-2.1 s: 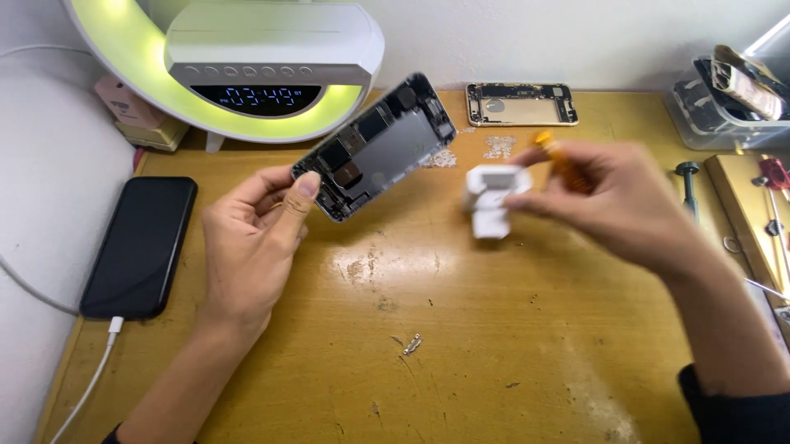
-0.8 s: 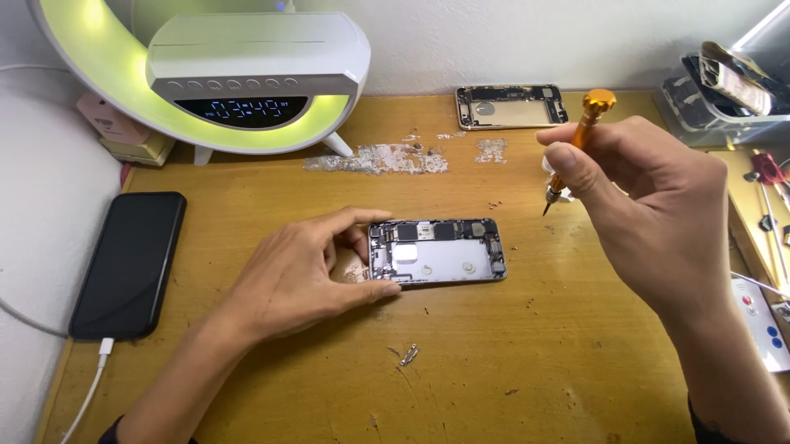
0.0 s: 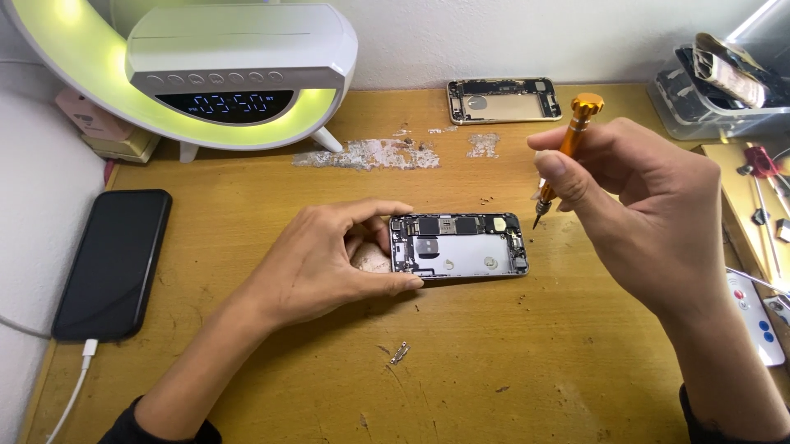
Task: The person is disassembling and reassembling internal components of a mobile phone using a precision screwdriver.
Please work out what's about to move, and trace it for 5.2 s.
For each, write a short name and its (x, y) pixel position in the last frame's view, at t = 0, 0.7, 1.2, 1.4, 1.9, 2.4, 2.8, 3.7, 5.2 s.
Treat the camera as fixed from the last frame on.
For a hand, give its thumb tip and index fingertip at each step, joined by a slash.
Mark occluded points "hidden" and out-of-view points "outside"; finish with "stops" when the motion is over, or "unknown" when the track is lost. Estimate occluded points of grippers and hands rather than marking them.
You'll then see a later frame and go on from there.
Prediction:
opened gray phone chassis with logic board: (458, 245) (449, 253) (420, 250) (419, 249) (418, 250) (417, 249) (451, 266) stops
orange precision screwdriver: (565, 150) (479, 218) (442, 236) (441, 236) (439, 237) (436, 240) (424, 252) (421, 257) (432, 236)
left hand: (416, 288)/(414, 215) (414, 291)/(412, 206) (405, 288)/(411, 213) (406, 289)/(412, 216) (405, 287)/(413, 218) (405, 286)/(412, 219) (405, 283)/(414, 222) (402, 284)/(410, 229) (384, 276)/(375, 272)
right hand: (542, 163)/(538, 141) (451, 231)/(500, 161) (414, 252)/(444, 194) (414, 253)/(442, 196) (411, 254)/(436, 198) (408, 260)/(432, 203) (393, 262)/(418, 211) (400, 265)/(409, 219) (411, 251)/(440, 186)

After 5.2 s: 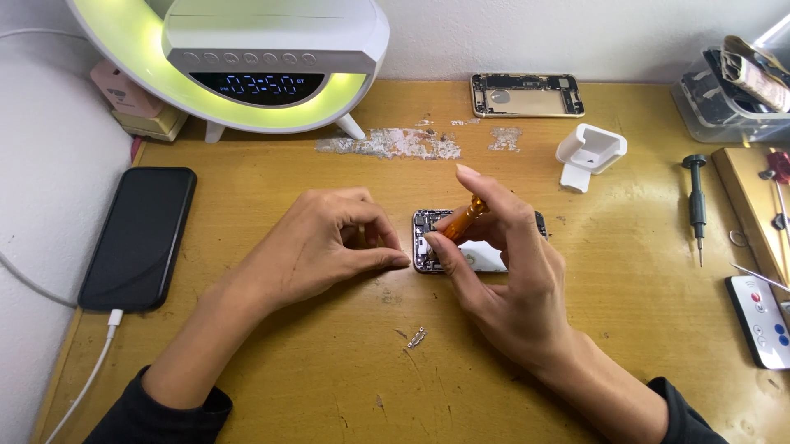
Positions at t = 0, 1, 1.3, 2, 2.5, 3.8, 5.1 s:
orange precision screwdriver: (458, 223) (443, 235) (445, 237) (450, 235) (468, 224) (450, 229) (464, 220)
left hand: (405, 262)/(397, 258) (422, 275)/(422, 211) (420, 283)/(419, 215) (405, 252)/(407, 211) (414, 273)/(420, 245) (422, 279)/(420, 212) (408, 253)/(411, 247)
right hand: (435, 238)/(471, 173) (429, 246)/(434, 196) (433, 249)/(435, 199) (436, 245)/(438, 198) (439, 241)/(481, 178) (428, 229)/(446, 183) (437, 234)/(457, 180)

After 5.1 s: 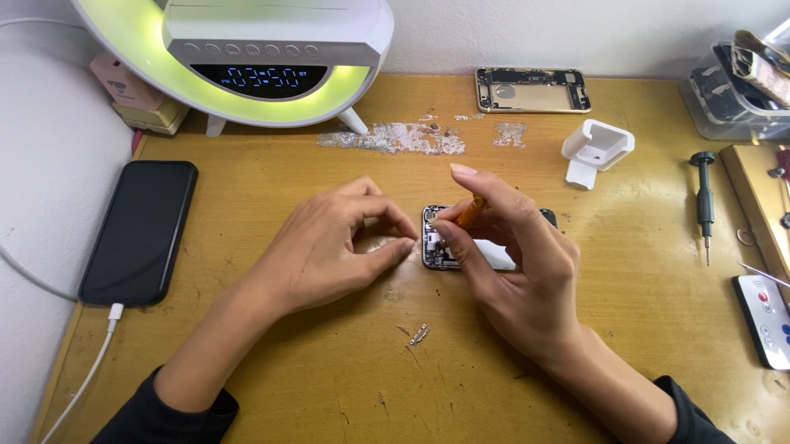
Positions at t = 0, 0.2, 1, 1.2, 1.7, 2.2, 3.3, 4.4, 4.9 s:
opened gray phone chassis with logic board: (486, 248) (476, 250) (475, 245) (473, 246) (479, 245) (470, 247) (470, 247) (470, 247) (482, 247)
orange precision screwdriver: (468, 216) (454, 222) (451, 228) (447, 227) (461, 217) (473, 209) (436, 235) (452, 221) (466, 216)
left hand: (410, 249)/(414, 243) (391, 246)/(413, 214) (433, 270)/(428, 203) (441, 266)/(434, 200) (439, 273)/(426, 198) (412, 264)/(404, 255) (390, 230)/(399, 222) (388, 248)/(402, 237) (415, 269)/(412, 256)
right hand: (440, 230)/(462, 175) (427, 243)/(448, 189) (431, 232)/(441, 190) (417, 239)/(441, 185) (440, 225)/(464, 168) (446, 227)/(493, 155) (404, 242)/(428, 194) (424, 236)/(454, 170) (431, 236)/(485, 156)

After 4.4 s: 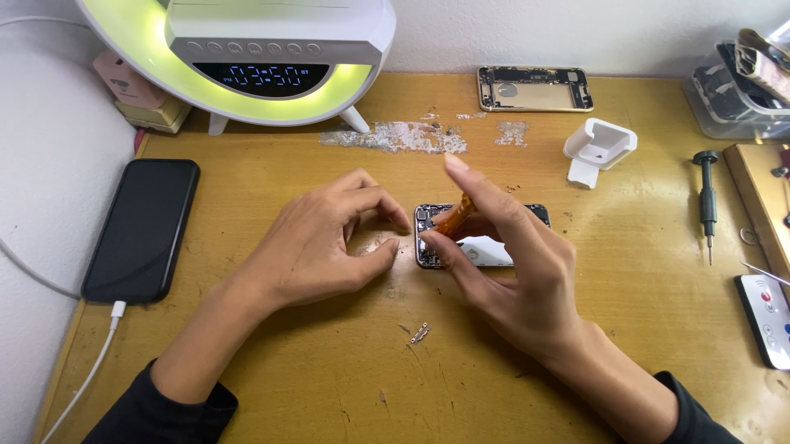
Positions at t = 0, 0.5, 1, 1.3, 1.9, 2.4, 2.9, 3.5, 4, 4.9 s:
left hand: (390, 247)/(404, 235) (416, 268)/(413, 255) (406, 259)/(403, 254) (407, 257)/(399, 252) (409, 257)/(399, 247) (426, 281)/(411, 212) (428, 274)/(417, 208) stops
right hand: (426, 235)/(455, 168) (433, 234)/(486, 154) (431, 227)/(470, 159) (429, 227)/(464, 165) (418, 225)/(440, 178) (433, 231)/(439, 176) (427, 229)/(441, 179) (443, 231)/(462, 161) stops

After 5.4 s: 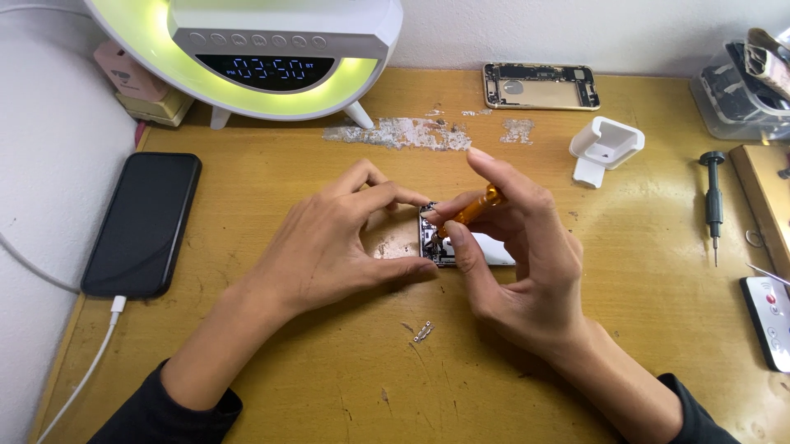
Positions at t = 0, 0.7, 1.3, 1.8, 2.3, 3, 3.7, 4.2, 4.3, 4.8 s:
opened gray phone chassis with logic board: (486, 243) (461, 236) (456, 235) (455, 234) (471, 220) (473, 230) (447, 237) stops
orange precision screwdriver: (469, 213) (482, 192) (475, 178) (469, 177) (450, 168) (450, 174) (455, 164) (453, 165) (452, 166) (462, 161)
left hand: (432, 269)/(425, 208) (412, 259)/(401, 254) (428, 260)/(405, 232) (448, 269)/(429, 201) (448, 269)/(427, 205) (437, 259)/(427, 210) (445, 272)/(429, 201) stops
right hand: (451, 228)/(480, 158) (462, 209)/(503, 140) (455, 189)/(489, 130) (450, 185)/(478, 128) (425, 172)/(443, 115) (434, 177)/(441, 121) (451, 174)/(453, 99) (426, 175)/(447, 108) (438, 173)/(443, 108) (446, 177)/(469, 94)

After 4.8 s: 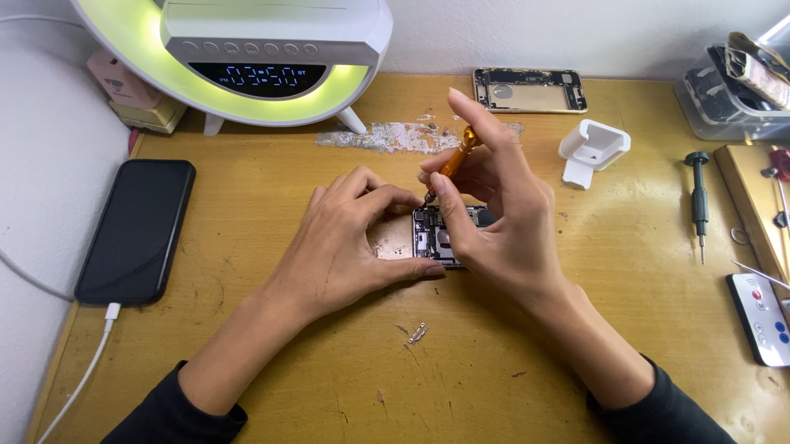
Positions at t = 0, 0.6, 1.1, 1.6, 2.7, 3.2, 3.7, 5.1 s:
opened gray phone chassis with logic board: (444, 239) (444, 238) (476, 237) stops
orange precision screwdriver: (452, 164) (456, 163) (510, 154) (519, 166) stops
left hand: (439, 274)/(422, 203) (419, 223)/(412, 208) (406, 217)/(401, 205) (429, 240)/(420, 203) (439, 265)/(430, 207) stops
right hand: (437, 180)/(458, 99) (433, 178)/(467, 102) (485, 162)/(528, 88) (494, 175)/(526, 107) (483, 186)/(499, 125) (493, 173)/(512, 119) (495, 173)/(507, 120) (486, 180)/(511, 116)

